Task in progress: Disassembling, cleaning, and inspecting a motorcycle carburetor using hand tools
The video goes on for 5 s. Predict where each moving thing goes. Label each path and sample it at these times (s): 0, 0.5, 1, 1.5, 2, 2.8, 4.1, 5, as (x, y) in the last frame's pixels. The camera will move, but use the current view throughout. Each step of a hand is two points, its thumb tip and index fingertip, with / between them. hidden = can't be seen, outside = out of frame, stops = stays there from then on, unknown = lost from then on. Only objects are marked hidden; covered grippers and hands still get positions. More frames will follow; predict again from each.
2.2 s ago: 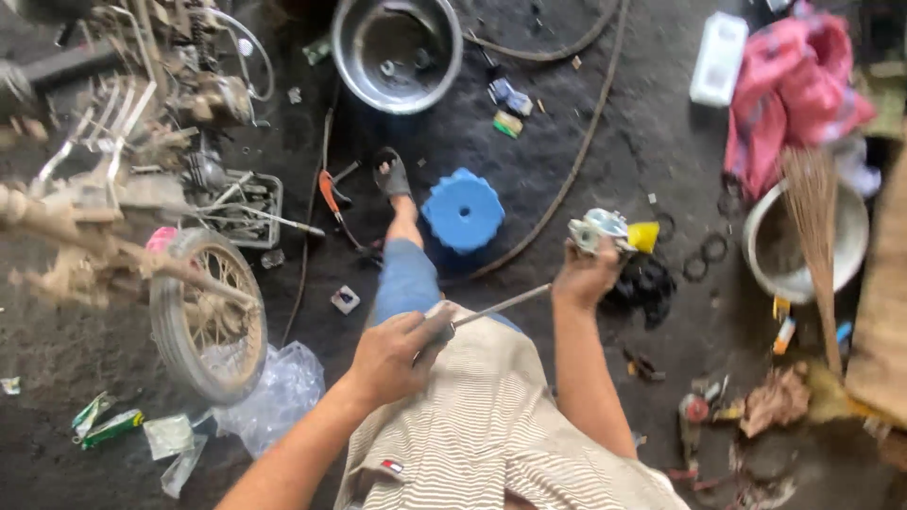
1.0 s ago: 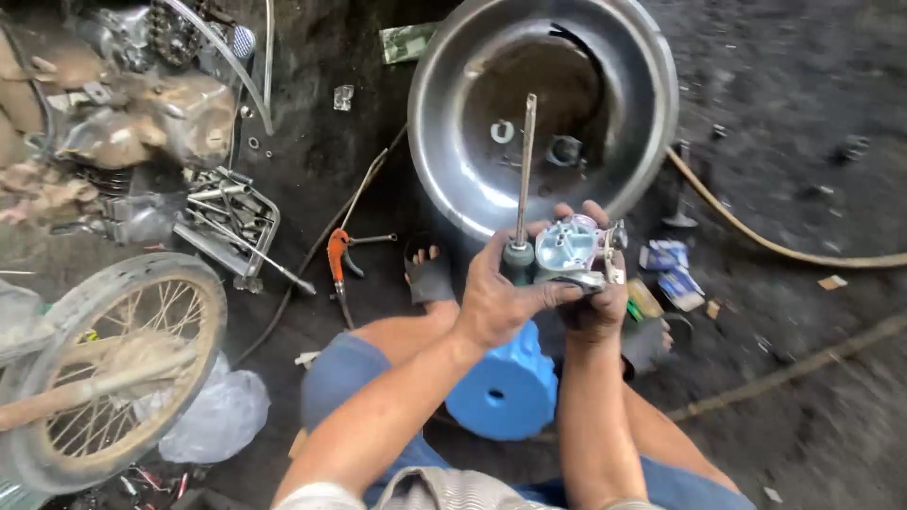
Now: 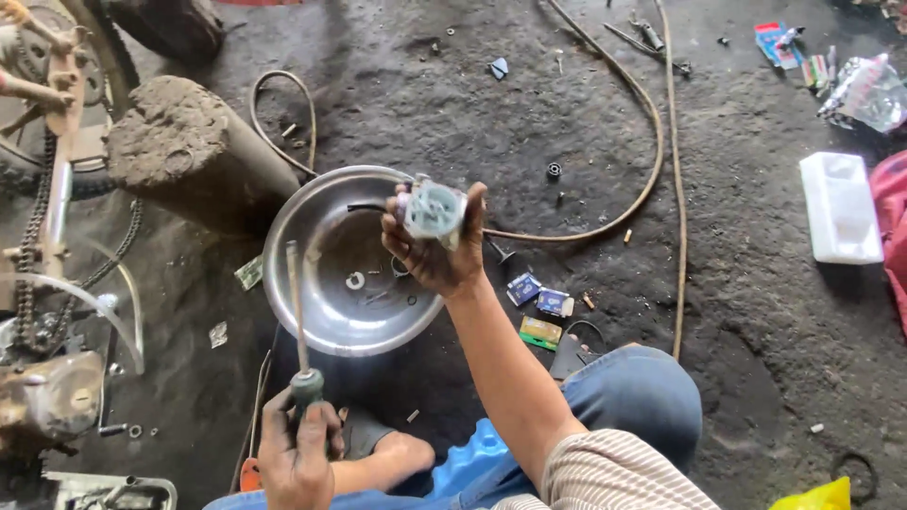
silver carburetor body: (432, 211) (431, 213) (442, 212) (442, 212) (449, 212) (461, 205) (469, 193) (484, 189)
green-handled screwdriver: (303, 354) (379, 328) (405, 318) (402, 319) (405, 318) (413, 326) (400, 301) (413, 310)
left hand: (315, 403)/(314, 382) (376, 384)/(353, 347) (393, 371)/(378, 333) (392, 374)/(375, 336) (394, 369)/(376, 334) (375, 345)/(391, 352) (358, 349)/(356, 334) (397, 362)/(384, 338)
right hand: (482, 190)/(403, 189) (467, 195)/(399, 196) (465, 196)/(405, 194) (466, 198)/(408, 194) (478, 200)/(418, 194) (497, 196)/(444, 184) (510, 191)/(447, 172) (525, 185)/(469, 166)

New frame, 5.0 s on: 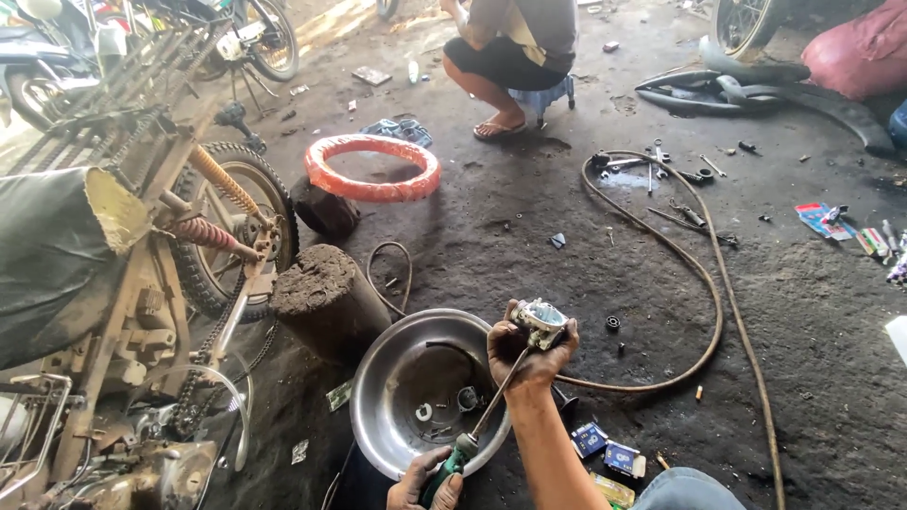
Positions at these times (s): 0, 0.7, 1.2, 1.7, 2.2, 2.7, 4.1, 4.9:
silver carburetor body: (540, 323) (532, 325) (530, 325) (529, 326) (532, 333) (521, 336) (528, 330) (529, 336)
green-handled screwdriver: (478, 425) (475, 428) (474, 428) (473, 429) (480, 447) (478, 430) (474, 434) (472, 438)
left hand: (460, 474)/(451, 450) (459, 480)/(449, 452) (458, 480)/(448, 453) (462, 485)/(445, 456) (464, 509)/(451, 476) (468, 483)/(455, 457) (442, 462)/(438, 449) (464, 494)/(448, 472)
right hand: (572, 320)/(528, 305) (565, 323)/(520, 309) (564, 323)/(520, 309) (564, 321)/(518, 308) (562, 331)/(510, 315) (547, 338)/(493, 316) (561, 328)/(516, 318) (565, 334)/(516, 326)

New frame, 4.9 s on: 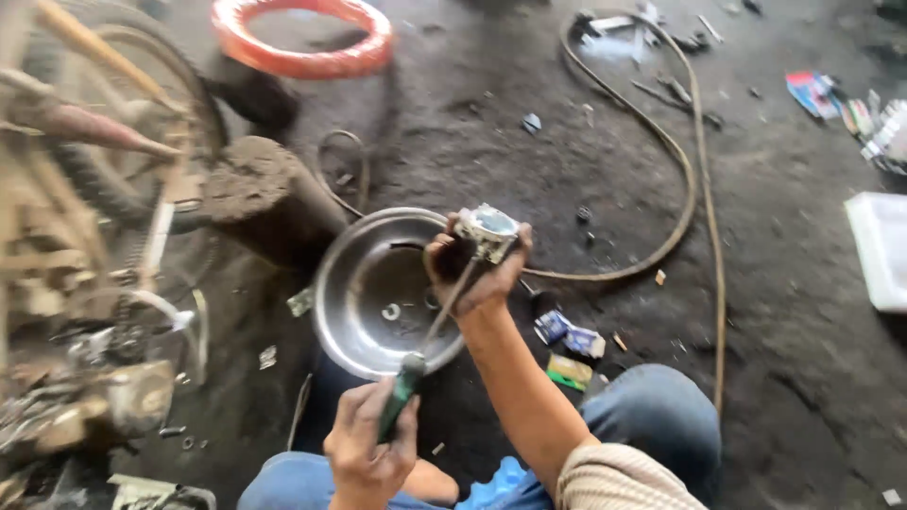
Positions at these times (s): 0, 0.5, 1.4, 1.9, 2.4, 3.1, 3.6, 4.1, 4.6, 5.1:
green-handled screwdriver: (424, 346) (431, 338) (436, 340) (433, 342) (435, 336) (430, 338) (443, 340) (438, 344) stops
left hand: (417, 400)/(398, 382) (417, 385)/(398, 372) (418, 380)/(403, 361) (424, 388)/(404, 362) (420, 382)/(401, 364) (418, 386)/(403, 366) (430, 391)/(414, 363) (427, 392)/(409, 365) (427, 396)/(411, 368) (438, 399)/(417, 373)

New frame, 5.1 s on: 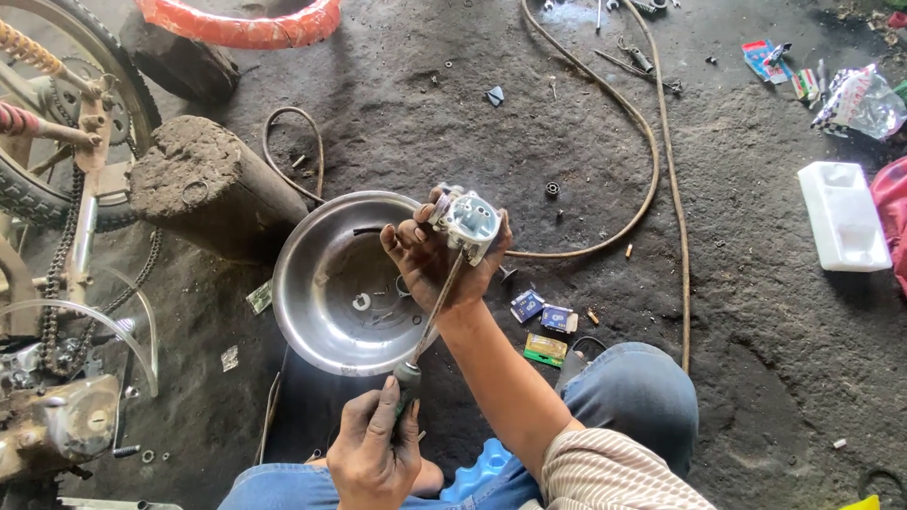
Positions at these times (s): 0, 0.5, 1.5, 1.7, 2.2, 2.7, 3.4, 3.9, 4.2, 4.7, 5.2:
silver carburetor body: (466, 222) (463, 225) (456, 230) (457, 230) (462, 230) (465, 228) (453, 225) (445, 230) (442, 232) (448, 231) (455, 229)
green-handled screwdriver: (418, 348) (419, 352) (408, 351) (411, 351) (415, 349) (416, 350) (392, 343) (399, 344) (397, 344) (399, 348) (422, 361)
left hand: (414, 404)/(391, 379) (410, 400)/(399, 385) (393, 407)/(381, 379) (397, 406)/(382, 377) (402, 407)/(384, 377) (407, 408)/(388, 377) (388, 406)/(366, 378) (389, 401)/(372, 372) (387, 401)/(372, 372) (390, 400)/(370, 374) (400, 394)/(409, 379)
right hand: (502, 214)/(439, 194) (493, 215)/(437, 204) (487, 222)/(430, 214) (490, 223)/(429, 213) (492, 223)/(433, 210) (496, 221)/(436, 208) (495, 224)/(413, 211) (488, 229)/(407, 222) (482, 227)/(407, 223) (481, 222)/(418, 221) (500, 223)/(425, 222)

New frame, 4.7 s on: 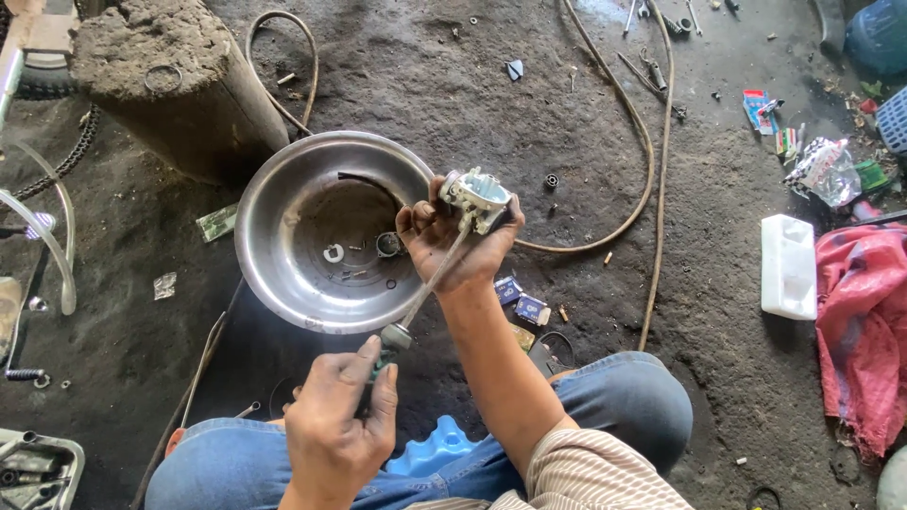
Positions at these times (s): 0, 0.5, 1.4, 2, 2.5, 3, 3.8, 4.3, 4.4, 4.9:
silver carburetor body: (476, 200) (490, 199) (512, 190) (512, 202) (517, 198) (507, 192) (504, 190) (520, 194) (529, 199) (535, 198)
green-handled screwdriver: (408, 316) (421, 333) (420, 321) (430, 334) (426, 323) (421, 309) (426, 314) (426, 323) (433, 332) (453, 323)
left hand: (389, 370)/(373, 339) (393, 364)/(402, 349) (406, 371)/(394, 342) (413, 392)/(394, 359) (406, 371)/(384, 348) (400, 369)/(383, 341) (405, 369)/(388, 339) (407, 377)/(408, 351) (413, 391)/(412, 357) (433, 380)/(416, 345)
right hand: (513, 198)/(447, 181) (539, 203)/(458, 183) (562, 202)/(500, 171) (558, 206)/(483, 178) (561, 199)/(495, 171) (554, 200)/(496, 164) (549, 187)/(483, 169) (565, 201)/(509, 180) (576, 205)/(517, 182) (575, 201)/(510, 173)

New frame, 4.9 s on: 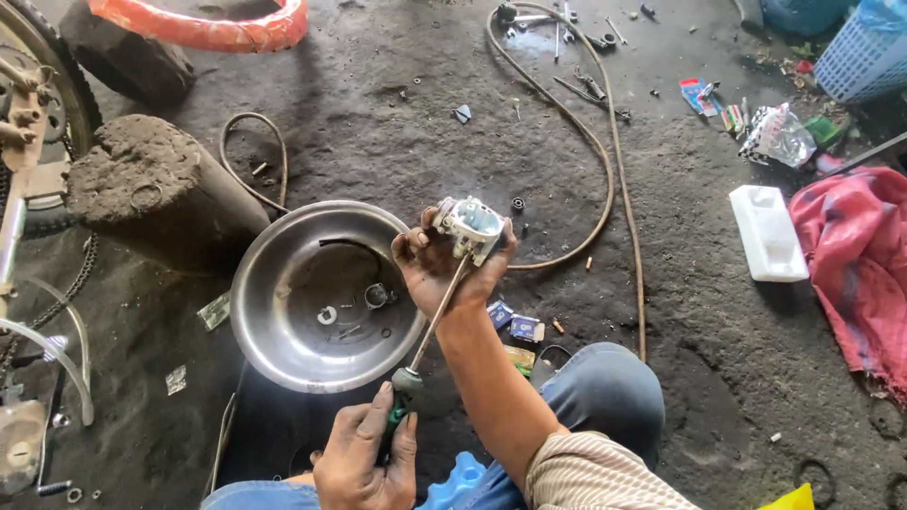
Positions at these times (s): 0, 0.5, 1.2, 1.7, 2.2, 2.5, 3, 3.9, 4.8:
silver carburetor body: (471, 228) (471, 232) (477, 234) (453, 227) (447, 227) (458, 223) (452, 222) (470, 196) (479, 219)
green-handled screwdriver: (418, 357) (423, 364) (417, 363) (407, 347) (402, 351) (401, 345) (406, 348) (385, 346) (436, 341)
left hand: (409, 415)/(384, 385) (417, 421)/(396, 398) (413, 420)/(393, 399) (392, 401)/(383, 387) (371, 386)/(386, 376) (379, 378)/(368, 380) (392, 401)/(386, 375) (382, 405)/(367, 378) (428, 404)/(409, 371)
right hand: (507, 223)/(443, 212) (505, 231)/(444, 209) (512, 234)/(455, 217) (492, 221)/(426, 214) (488, 218)/(423, 210) (498, 218)/(439, 202) (495, 216)/(439, 200) (507, 190)/(448, 182) (520, 214)/(448, 207)

